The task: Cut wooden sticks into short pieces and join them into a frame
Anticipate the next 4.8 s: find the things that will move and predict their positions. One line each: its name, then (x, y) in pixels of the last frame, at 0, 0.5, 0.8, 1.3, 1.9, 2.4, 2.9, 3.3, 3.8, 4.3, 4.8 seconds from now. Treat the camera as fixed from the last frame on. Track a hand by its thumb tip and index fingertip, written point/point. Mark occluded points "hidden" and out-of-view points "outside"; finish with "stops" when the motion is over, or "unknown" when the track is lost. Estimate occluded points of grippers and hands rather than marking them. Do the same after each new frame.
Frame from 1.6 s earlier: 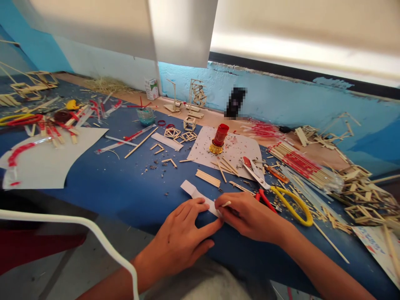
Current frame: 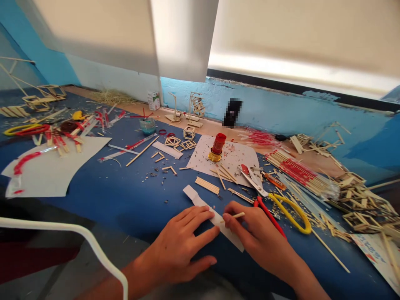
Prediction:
short wooden stick: (234, 217) (228, 213) (246, 229) (225, 204) (209, 183) stops
short wooden stick: hidden hidden hidden hidden hidden (229, 207) (232, 212) (232, 214) (233, 216) (241, 219) (226, 210)
left hand: (212, 258)/(221, 230) (206, 251)/(219, 231) (204, 248)/(219, 232) (201, 247)/(217, 227) (199, 245)/(218, 227) (202, 246)/(220, 227) (203, 247)/(220, 226) (201, 236)/(216, 222) (213, 241)/(219, 235) (216, 259)/(220, 228) (214, 260)/(220, 230)
right hand: (223, 214)/(226, 227) (223, 216)/(223, 228) (238, 228)/(239, 238) (218, 181)/(219, 187) (215, 184)/(216, 186) (223, 210)/(223, 218) (226, 217)/(225, 225) (225, 216)/(223, 224) (225, 218)/(223, 227) (234, 222)/(230, 228) (223, 214)/(222, 225)

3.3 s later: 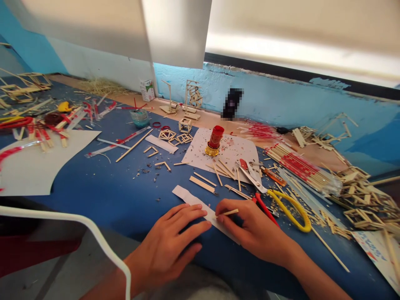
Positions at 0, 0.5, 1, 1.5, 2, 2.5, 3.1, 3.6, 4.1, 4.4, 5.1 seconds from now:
short wooden stick: (227, 213) (229, 215) (237, 218) (221, 209) (214, 208) (281, 203) hidden hidden hidden hidden hidden
short wooden stick: hidden hidden hidden hidden hidden hidden hidden (217, 183) (218, 211) (230, 214) (224, 214)
left hand: (194, 237)/(210, 223) (205, 247)/(211, 241) (210, 259)/(214, 228) (208, 260)/(215, 229) (208, 259)/(215, 226) (207, 252)/(212, 229) (210, 256)/(215, 226) (207, 255)/(213, 226) (205, 254)/(213, 226) (208, 258)/(213, 229) (205, 257)/(213, 229)
right hand: (220, 216)/(218, 224) (220, 218)/(218, 228) (229, 222)/(225, 228) (218, 214)/(217, 225) (215, 215)/(215, 224) (266, 201)/(260, 202) (224, 168)/(225, 173) (214, 185)/(216, 187) (212, 215)/(213, 222) (221, 215)/(219, 224) (219, 219)/(219, 229)

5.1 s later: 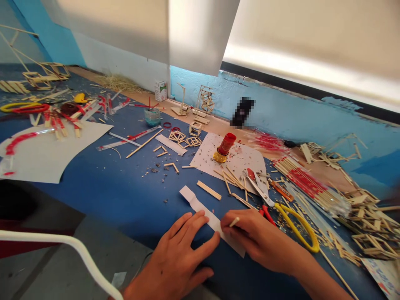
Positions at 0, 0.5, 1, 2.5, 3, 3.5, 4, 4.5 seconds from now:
short wooden stick: (233, 223) (246, 236) (256, 233) hidden hidden hidden hidden hidden
short wooden stick: hidden hidden hidden hidden hidden (231, 210) (221, 211) (227, 216)
left hand: (209, 266)/(219, 237) (208, 264)/(220, 238) (208, 257)/(222, 236) (172, 202)/(183, 191) (213, 247)/(221, 227) (211, 263)/(221, 232) (209, 265)/(223, 233) (207, 265)/(221, 235)
right hand: (227, 228)/(227, 238) (239, 236)/(238, 247) (245, 240)/(242, 246) (244, 179)/(251, 185) (218, 185)/(216, 193) (225, 212)/(225, 221) (223, 221)/(221, 229) (223, 221)/(223, 229)

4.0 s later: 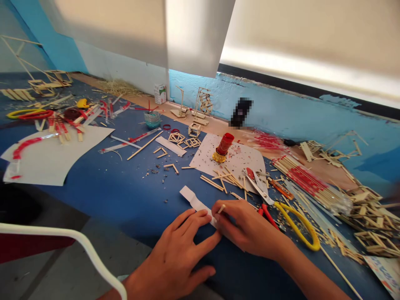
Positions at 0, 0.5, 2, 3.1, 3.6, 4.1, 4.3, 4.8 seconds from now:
short wooden stick: hidden hidden hidden (229, 202) (219, 211) (221, 212) (233, 215) hidden
left hand: (209, 265)/(222, 233) (207, 266)/(221, 235) (196, 256)/(217, 227) (203, 259)/(217, 229) (203, 261)/(218, 227) (199, 266)/(217, 228) stops
right hand: (222, 221)/(220, 229) (222, 221)/(222, 229) (219, 183)/(220, 189) (226, 203)/(225, 204) (215, 221)/(214, 226) (218, 221)/(222, 228) (230, 222)/(237, 232) (207, 179)/(209, 183)

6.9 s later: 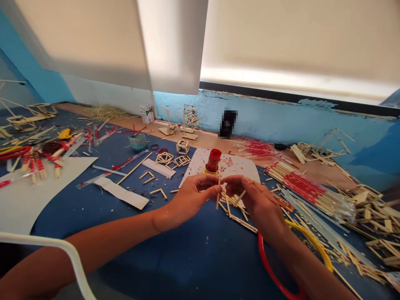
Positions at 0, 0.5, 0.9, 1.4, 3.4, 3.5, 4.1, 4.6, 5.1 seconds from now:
bunch of short wooden sticks: (219, 193) (222, 209) (208, 181) (209, 182) (202, 174) (203, 175) (207, 179) (212, 195) (211, 196)
left hand: (229, 189)/(225, 186) (231, 200)/(229, 200) (214, 178)/(217, 172) (214, 182)/(213, 181) (209, 175)/(206, 181) unknown
right hand: (242, 177)/(225, 183) (223, 187)/(211, 174) (214, 190)/(204, 182) (220, 181)/(221, 184) (221, 197)/(220, 202) (220, 196)/(220, 201) (225, 192)/(225, 196) (214, 197)/(217, 200) (213, 195)/(214, 197)

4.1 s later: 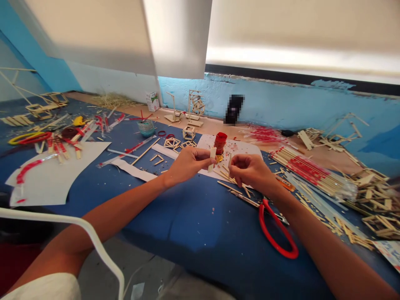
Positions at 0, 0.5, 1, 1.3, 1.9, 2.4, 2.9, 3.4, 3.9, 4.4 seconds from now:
bunch of short wooden sticks: (212, 158) (217, 173) (215, 174) (215, 175) (214, 168) (217, 177) (217, 177) (210, 168) stops
left hand: (219, 162)/(218, 166) (226, 177)/(219, 181) (220, 179)/(220, 181) (221, 179)/(220, 184) (220, 173)/(215, 178) (222, 181)/(225, 183) (222, 182)/(219, 187) (217, 173)/(210, 179) (214, 173)/(207, 179) (214, 175)/(208, 180)
right hand: (228, 170)/(229, 174) (219, 175)/(222, 178) (217, 173)/(219, 175) (217, 173)/(220, 177) (232, 177)/(233, 179) (220, 175)/(221, 176) (227, 169)/(226, 174) (229, 177)/(229, 180) (232, 182)/(234, 184) (236, 185)/(236, 186)

